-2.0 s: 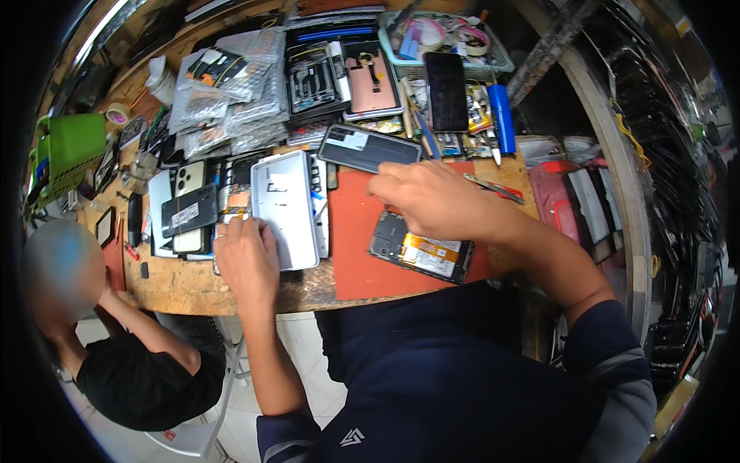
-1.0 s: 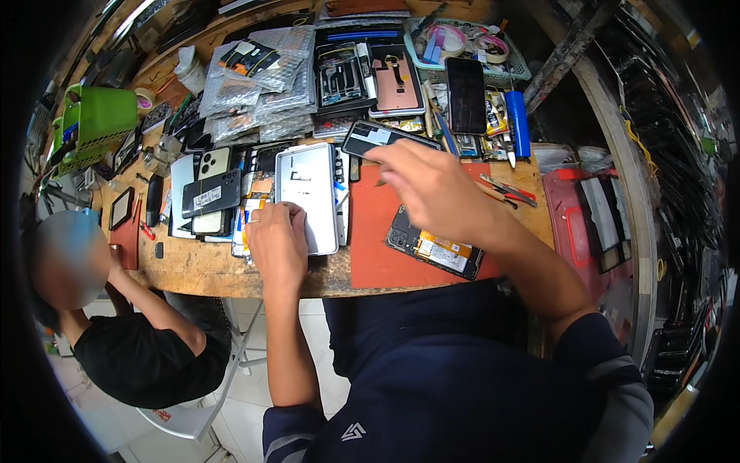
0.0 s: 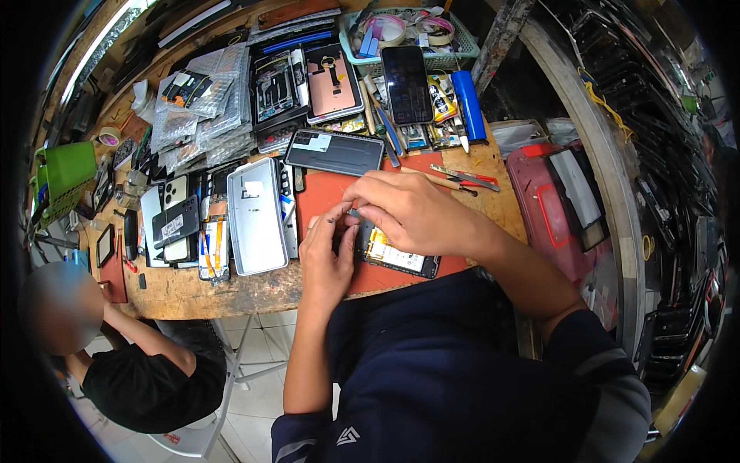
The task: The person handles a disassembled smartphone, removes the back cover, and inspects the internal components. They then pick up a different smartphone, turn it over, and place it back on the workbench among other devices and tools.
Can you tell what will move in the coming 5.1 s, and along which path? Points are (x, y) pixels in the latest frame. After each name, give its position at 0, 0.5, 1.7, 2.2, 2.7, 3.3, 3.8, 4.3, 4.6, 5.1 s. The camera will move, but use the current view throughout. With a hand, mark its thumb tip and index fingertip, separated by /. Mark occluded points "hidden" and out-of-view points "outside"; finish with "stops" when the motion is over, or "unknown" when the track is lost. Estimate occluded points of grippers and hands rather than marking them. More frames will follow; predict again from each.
silver metal tray: (257, 216) (257, 216) (260, 216) (289, 223) (290, 223) (284, 217) (284, 217) (284, 217) (293, 220) (302, 224)
small brass screwdriver: hidden hidden hidden hidden (301, 206) (319, 229) hidden hidden hidden hidden
left hand: (353, 228)/(347, 203) (351, 225)/(346, 207) (238, 257)/(232, 261) (273, 266)/(269, 271) (278, 267)/(274, 273) (318, 242)/(313, 238) (354, 237)/(353, 224) (360, 239)/(364, 220) (287, 196)/(282, 192) (299, 186)/(293, 185)
right hand: (365, 211)/(359, 205) (364, 214)/(364, 201) (369, 226)/(372, 209) (370, 221)/(351, 200) (306, 196)/(294, 176) (327, 222)/(306, 199) (378, 228)/(348, 212) (384, 220)/(375, 209) (389, 214)/(372, 201) (388, 207)/(382, 200)

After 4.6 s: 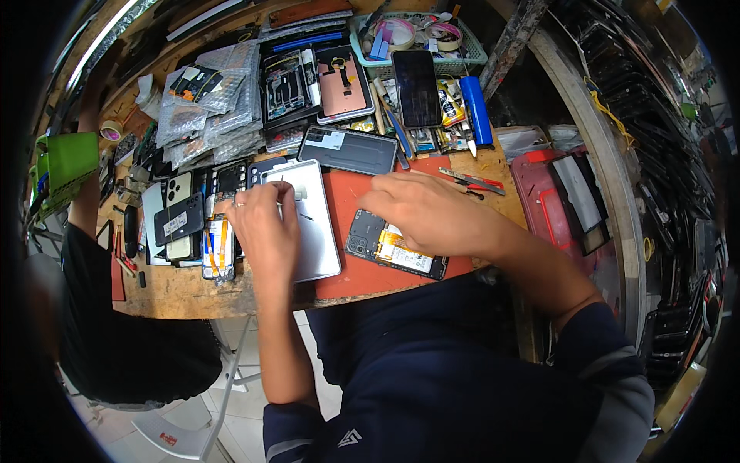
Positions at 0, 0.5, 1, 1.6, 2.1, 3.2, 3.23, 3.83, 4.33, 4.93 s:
silver metal tray: (303, 220) (311, 225) (289, 211) stops
left hand: (295, 196)/(291, 192) (308, 186)/(302, 185) (348, 254)/(343, 238) (355, 252)/(346, 238) (346, 241)/(332, 218) (348, 254)/(344, 229) (346, 255)/(339, 231) (327, 258)/(258, 249) (330, 255)/(263, 247) (332, 266)/(263, 255)
right hand: (399, 216)/(383, 202) (399, 209)/(392, 202) (393, 210)/(383, 201) (393, 207)/(370, 181) (358, 222)/(337, 206) (346, 234)/(350, 225) (351, 230)/(355, 222) (361, 218)/(354, 202) (308, 164)/(296, 159) (322, 227)/(311, 222)

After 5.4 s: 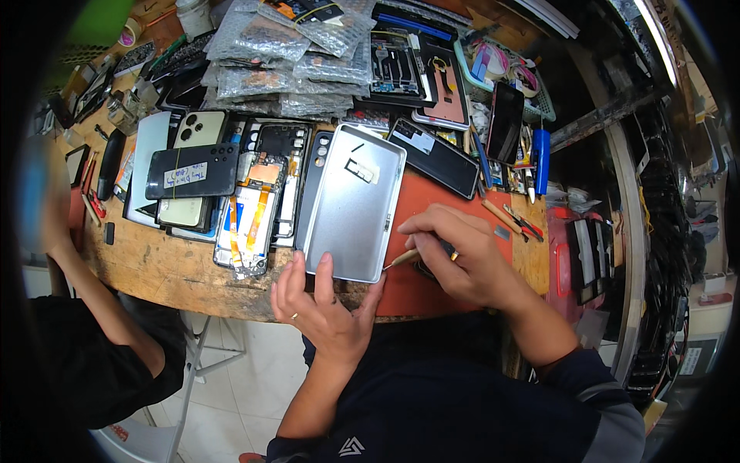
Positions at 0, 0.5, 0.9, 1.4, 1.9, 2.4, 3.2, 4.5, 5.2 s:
small brass screwdriver: (404, 258) (428, 267) hidden hidden hidden (423, 263) (464, 276) hidden hidden
left hand: (375, 276)/(325, 255) (398, 288)/(391, 280) (396, 282)/(398, 272) (402, 277)/(403, 265) (405, 269)/(397, 266) (395, 270)/(392, 263) (408, 277)/(411, 275) (386, 271)/(387, 257) (400, 267)/(394, 267)
right hand: (421, 238)/(409, 228) (437, 247)/(431, 236) (460, 221)/(454, 199) (425, 262)/(433, 248) (425, 267)/(426, 248) (424, 263)/(439, 245) (449, 285)/(475, 272) (424, 257)/(430, 240) (435, 254)/(423, 232)

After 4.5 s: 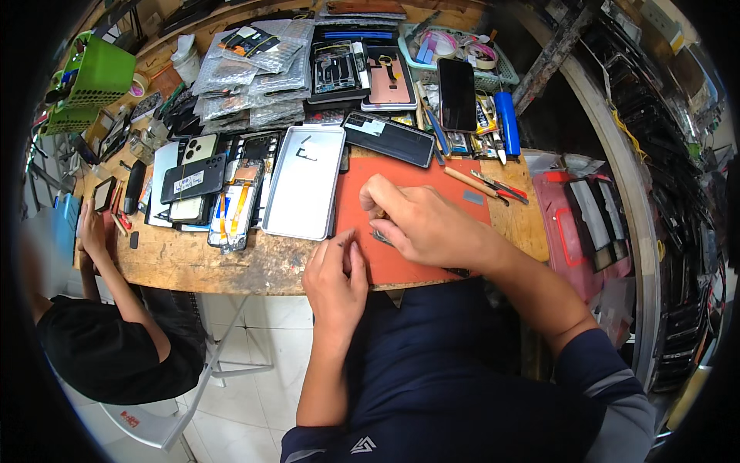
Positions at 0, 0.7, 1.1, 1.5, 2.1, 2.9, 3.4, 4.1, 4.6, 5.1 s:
opened smartphone with exposed battery: (387, 237) (387, 237) (387, 237) (387, 237) (387, 237) (432, 230) (443, 238) (446, 241) (421, 241) (426, 237)
left hand: (355, 247)/(354, 233) (371, 244)/(363, 243) (366, 244)/(357, 235) (367, 243)/(355, 224) (366, 240)/(358, 224) (359, 246)/(366, 231) (332, 297)/(341, 291) (392, 235)/(389, 211) (384, 235)/(382, 214) (383, 258)/(397, 228)
right hand: (378, 223)/(374, 202) (389, 220)/(369, 198) (384, 224)/(352, 198) (389, 216)/(366, 197) (390, 215)/(373, 190) (444, 260)/(440, 211) (456, 196)/(457, 184) (421, 210)/(426, 194) (406, 220)/(415, 205) (415, 238)/(412, 228)

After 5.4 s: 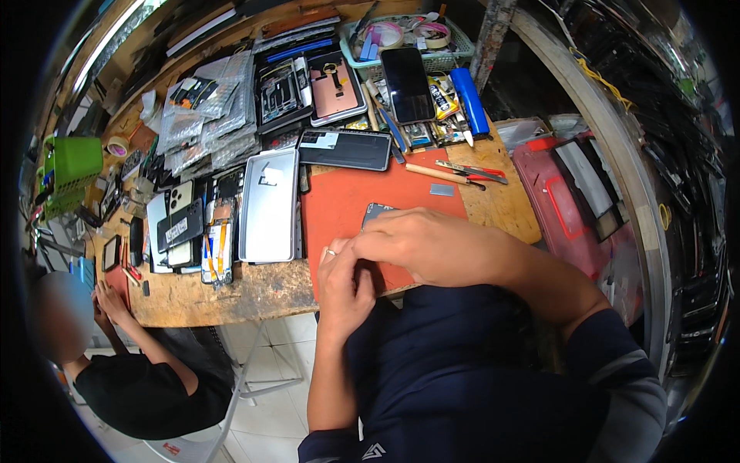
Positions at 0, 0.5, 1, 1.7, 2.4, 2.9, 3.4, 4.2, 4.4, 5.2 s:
opened smartphone with exposed battery: (384, 220) (378, 233) (381, 235) (386, 237) (413, 238) stops
left hand: (358, 271)/(366, 240) (338, 265)/(346, 238) (347, 262)/(356, 239) (362, 258)/(364, 240) (376, 258)/(376, 241) (375, 260)/(382, 246) (382, 247)/(383, 240) (387, 238)/(386, 231) (395, 234)/(392, 230) (370, 265)/(368, 258)
right hand: (385, 261)/(374, 253) (394, 246)/(380, 232) (387, 251)/(380, 232) (394, 247)/(376, 217) (431, 206)/(434, 172) (442, 211)/(445, 203) (449, 203)/(445, 193) (451, 201)/(446, 194) (457, 198)/(453, 189) (452, 203)/(448, 194)

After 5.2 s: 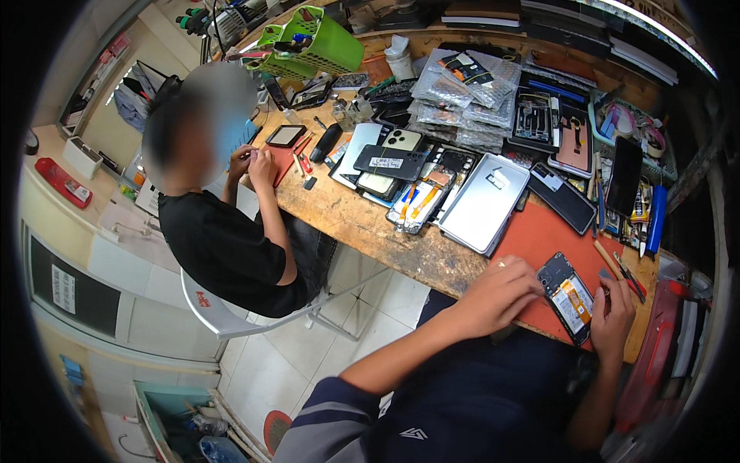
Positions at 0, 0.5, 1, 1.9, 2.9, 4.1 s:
wooden-handled tool: (609, 260) (609, 260) (609, 260) (610, 255) (396, 256) (210, 230)
left hand: (528, 295)/(532, 290) (453, 252)/(452, 246) (438, 244)/(435, 244) (394, 270)/(393, 271) (398, 265)/(411, 275) (219, 244)/(237, 246)
right hand: (603, 290)/(605, 282) (602, 292)/(605, 285) (607, 277)/(606, 264) (617, 284)/(622, 276) (500, 298)/(501, 298) (499, 303)/(499, 298)

